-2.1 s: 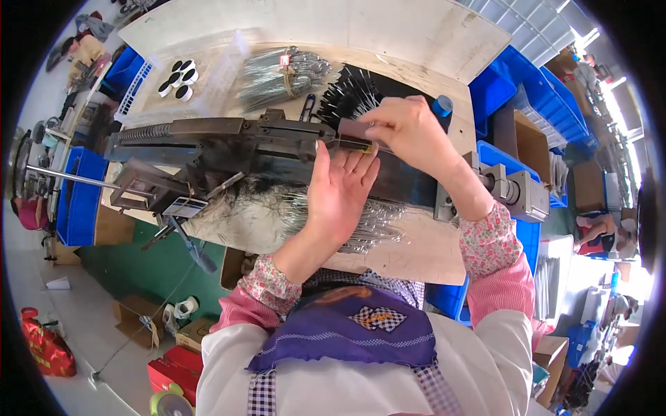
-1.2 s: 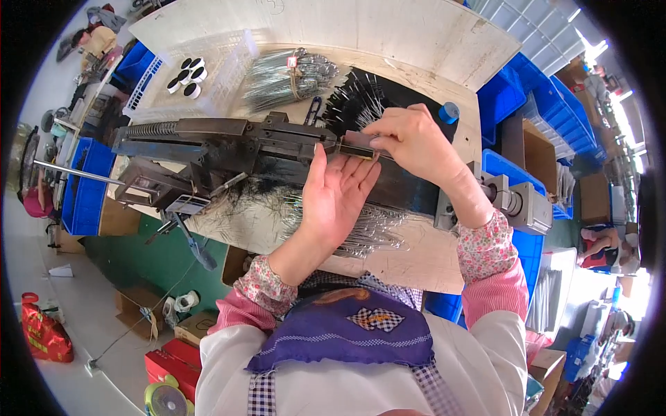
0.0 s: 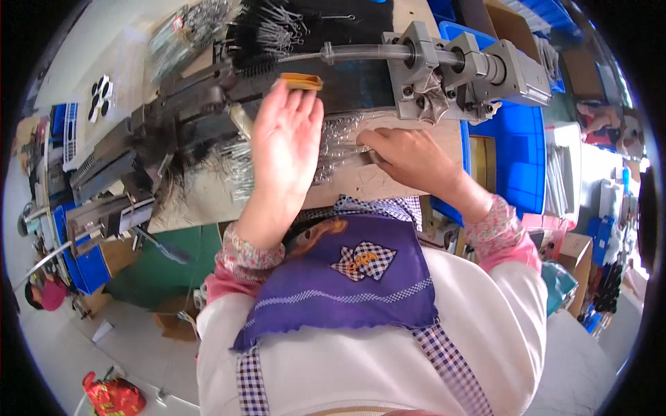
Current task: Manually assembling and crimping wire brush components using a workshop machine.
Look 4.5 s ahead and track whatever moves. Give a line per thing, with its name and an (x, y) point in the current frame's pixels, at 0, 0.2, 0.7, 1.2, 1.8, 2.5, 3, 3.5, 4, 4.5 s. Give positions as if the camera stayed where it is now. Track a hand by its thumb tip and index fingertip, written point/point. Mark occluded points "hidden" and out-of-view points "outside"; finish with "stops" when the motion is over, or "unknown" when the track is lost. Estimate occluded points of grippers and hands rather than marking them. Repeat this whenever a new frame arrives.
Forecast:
yellow bristle holder: (302, 81) (303, 113) (303, 113) (303, 113) (303, 113) (303, 113) (303, 113) (303, 113) (313, 103) (412, 98)
flat metal plate: (359, 159) (362, 154) (460, 115) (359, 144) (295, 69) (327, 58) (247, 63) (236, 72) (315, 95) (446, 81)
white-wrapped clamp handle: (240, 120) (240, 120) (240, 120) (240, 120) (185, 113) (170, 156) (170, 156) (235, 130) (231, 138) (231, 138)
blue-handled lever: (169, 250) (169, 250) (151, 284) hidden hidden (163, 266) stops
looped metal wire: hidden hidden hidden hidden (123, 138) (320, 68) (301, 66) (281, 65) (259, 64) (259, 64)
black-bristled wire brush: (273, 63) (273, 63) (273, 63) (278, 54) (285, 44) hidden hidden hidden hidden hidden
left hand: (270, 88)/(288, 84) (263, 153)/(290, 118) (161, 275)/(144, 289) (291, 186)/(307, 185) (156, 143)/(159, 149) (318, 80)/(314, 88) (225, 133)/(232, 121) (266, 123)/(257, 119) (161, 181)/(173, 175) (314, 57)/(326, 76)
right hand: (375, 151)/(371, 140) (378, 149)/(375, 144) (467, 111)/(467, 108) (348, 148)/(322, 119) (317, 71)/(312, 64) (331, 77)/(331, 57) (247, 68)/(242, 56) (247, 70)/(243, 61) (327, 98)/(327, 89) (415, 78)/(417, 75)

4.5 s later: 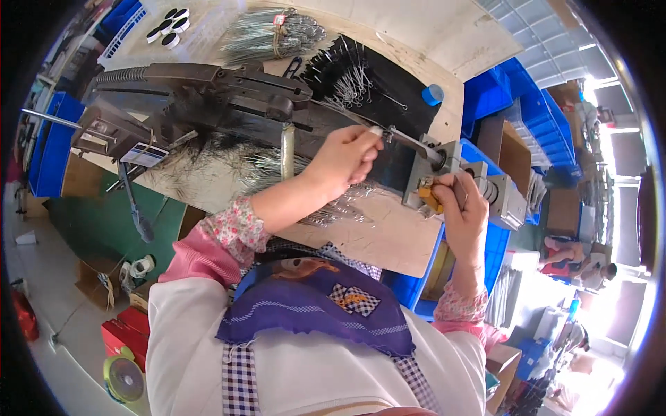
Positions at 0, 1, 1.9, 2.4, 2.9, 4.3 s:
yellow bristle holder: (429, 193) (356, 114) (340, 111) (338, 111) (340, 117) (326, 162)
flat metal plate: (459, 191) (375, 91) (349, 105) (342, 101) (338, 103) (376, 219)
blue-handled lever: (140, 220) (140, 220) (140, 220) (140, 220) (140, 220) (120, 216)
left hand: (379, 129)/(377, 147) (325, 96)/(367, 112) (291, 100)/(346, 107) (287, 96)/(342, 102) (291, 97)/(346, 105) (126, 217)/(97, 212)
right hand: (440, 181)/(441, 179) (367, 102)/(358, 97) (371, 115)/(364, 108) (361, 102)/(354, 96) (361, 109)/(353, 100) (365, 223)/(372, 210)

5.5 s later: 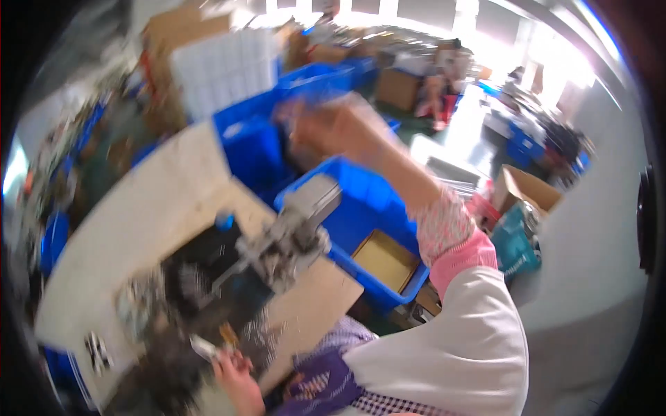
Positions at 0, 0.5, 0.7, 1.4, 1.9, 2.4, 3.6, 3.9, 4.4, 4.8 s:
yellow bristle holder: (229, 335) (229, 335) (229, 335) (229, 335) (229, 335) (229, 335) (229, 335) (229, 335) (256, 323) (194, 286)
flat metal plate: hidden (222, 309) (218, 306) (203, 297) (190, 308) (195, 304) (246, 300) (237, 294) (220, 283) (204, 272)
white-wrapped clamp handle: (205, 348) (171, 358) (168, 374) (168, 374) (167, 373) (163, 364) (201, 351) stops
looped metal wire: hidden hidden (174, 401) (196, 301) (184, 315) (189, 314) (202, 304) stops
left hand: (220, 356)/(218, 346) (162, 377)/(162, 371) (187, 400)/(190, 393) (195, 314)/(196, 313) (169, 360)/(182, 357) (166, 356)/(181, 340) (176, 401)/(192, 392) (179, 398)/(188, 393) (218, 298)/(231, 303) (196, 314)/(208, 313)
right hand: (308, 126)/(295, 114) (230, 301)/(220, 300) (218, 286)/(215, 285) (208, 304)/(205, 295) (193, 313)/(190, 308) (194, 312)/(191, 310) (243, 306)/(224, 291) (234, 302)/(227, 293) (266, 311)/(261, 307) (218, 275)/(205, 274)

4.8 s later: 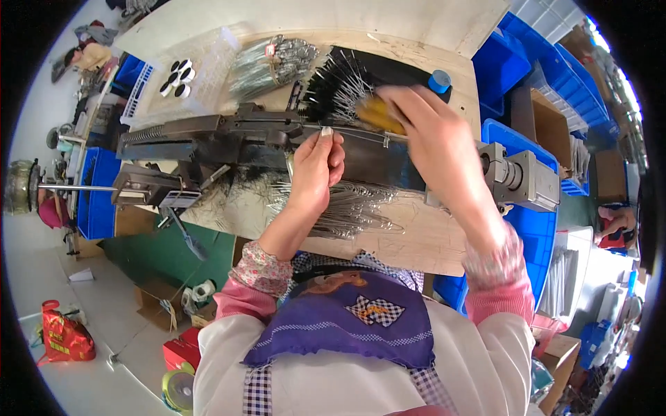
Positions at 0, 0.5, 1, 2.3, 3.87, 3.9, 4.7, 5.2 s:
yellow bristle holder: (379, 114) (340, 123) (318, 121) (329, 125) (371, 158) stops
flat metal plate: (396, 110) (366, 97) (338, 131) (344, 113) (383, 209) (384, 212) (400, 239) (365, 137)
looped metal wire: hidden hidden hidden hidden hidden hidden (377, 223) (329, 156)
black-bristled wire brush: hidden hidden hidden hidden (353, 126) (353, 126) (353, 126) (335, 126)
left hand: (330, 130)/(342, 141) (337, 128)/(359, 143) (297, 122)/(362, 121) (290, 117)/(349, 116) (299, 233)/(319, 194) (286, 228)/(290, 191) (361, 241)/(367, 209) (334, 181)/(340, 193)
right hand: (407, 129)/(396, 114) (354, 112)/(349, 108) (364, 134)/(346, 110) (357, 115)/(350, 108) (375, 208)/(385, 204) (378, 210)/(387, 206) (402, 226)/(399, 207) (383, 138)/(371, 125)

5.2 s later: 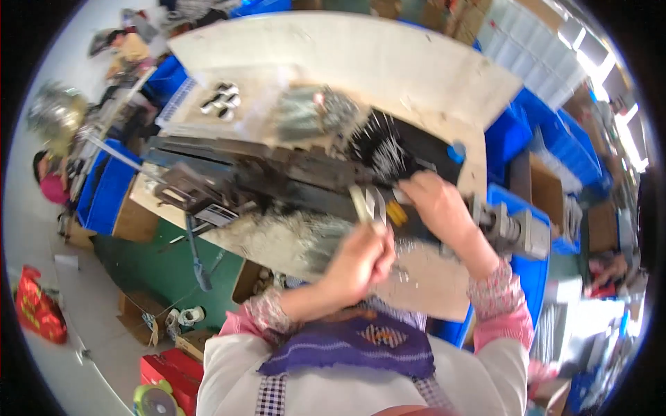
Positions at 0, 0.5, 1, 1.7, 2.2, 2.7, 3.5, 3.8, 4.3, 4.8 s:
yellow bristle holder: (396, 213) (396, 213) (396, 213) (396, 213) (396, 213) (396, 213) (396, 213) (396, 213) (403, 232) (409, 253)
flat metal plate: (402, 194) (398, 187) (395, 179) (385, 172) (389, 160) (370, 175) hidden hidden hidden hidden
white-wrapped clamp handle: (360, 205) (360, 205) (358, 210) (355, 215) (304, 192) (332, 209) (346, 216) stops
looped metal wire: (377, 205) (391, 243) (388, 180) (373, 172) (362, 167) (361, 170) (385, 186) stops
black-bristled wire brush: (381, 181) (388, 140) hidden hidden hidden hidden hidden hidden hidden hidden
left hand: (378, 225)/(381, 237) (375, 253)/(377, 254) (364, 178)/(367, 178) (367, 211)/(372, 213) (296, 176)/(327, 183) (325, 195)/(354, 197) (249, 250)/(238, 243) (250, 205)/(265, 211) (397, 198)/(399, 216) (396, 188)/(401, 201)
right hand: (415, 197)/(408, 185) (404, 161)/(405, 158) (394, 184)/(397, 176) (373, 180)/(375, 174) (369, 176)/(373, 172) (365, 182)/(371, 175) (413, 210)/(417, 205) (411, 211)/(415, 207) (404, 215)/(405, 209) (422, 248)/(423, 241)

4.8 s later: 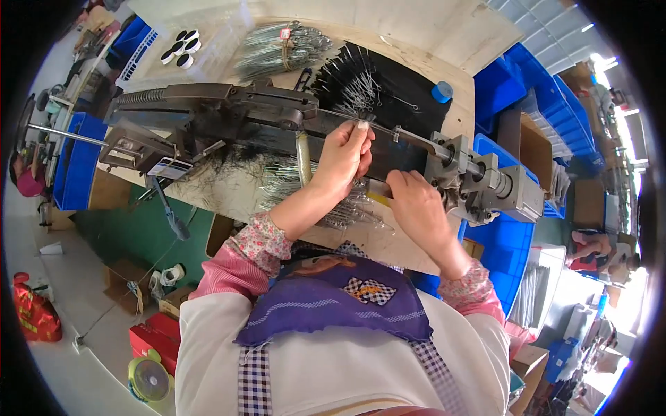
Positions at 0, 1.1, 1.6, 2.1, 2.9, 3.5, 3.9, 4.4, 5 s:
yellow bristle holder: (380, 198) (369, 108) (340, 110) (358, 119) (336, 117) stops
flat metal plate: hidden (387, 95) (375, 95) (362, 95) (341, 109) (352, 105) (345, 110) (345, 105) (352, 105)
left hand: (364, 123)/(370, 138) (368, 122)/(375, 136) (347, 117)/(355, 129) (320, 112)/(370, 112) (290, 110)/(350, 111) (300, 107)/(349, 110) (300, 110)/(348, 113) (297, 101)/(351, 108) (292, 105)/(343, 110)
right hand: (396, 191)/(397, 184) (378, 105)/(372, 94) (358, 110)/(351, 104) (368, 105)/(358, 100) (359, 114)/(356, 109) (370, 109)/(367, 105) (363, 114)/(363, 110) (365, 115)/(361, 111) (368, 112)/(366, 105)

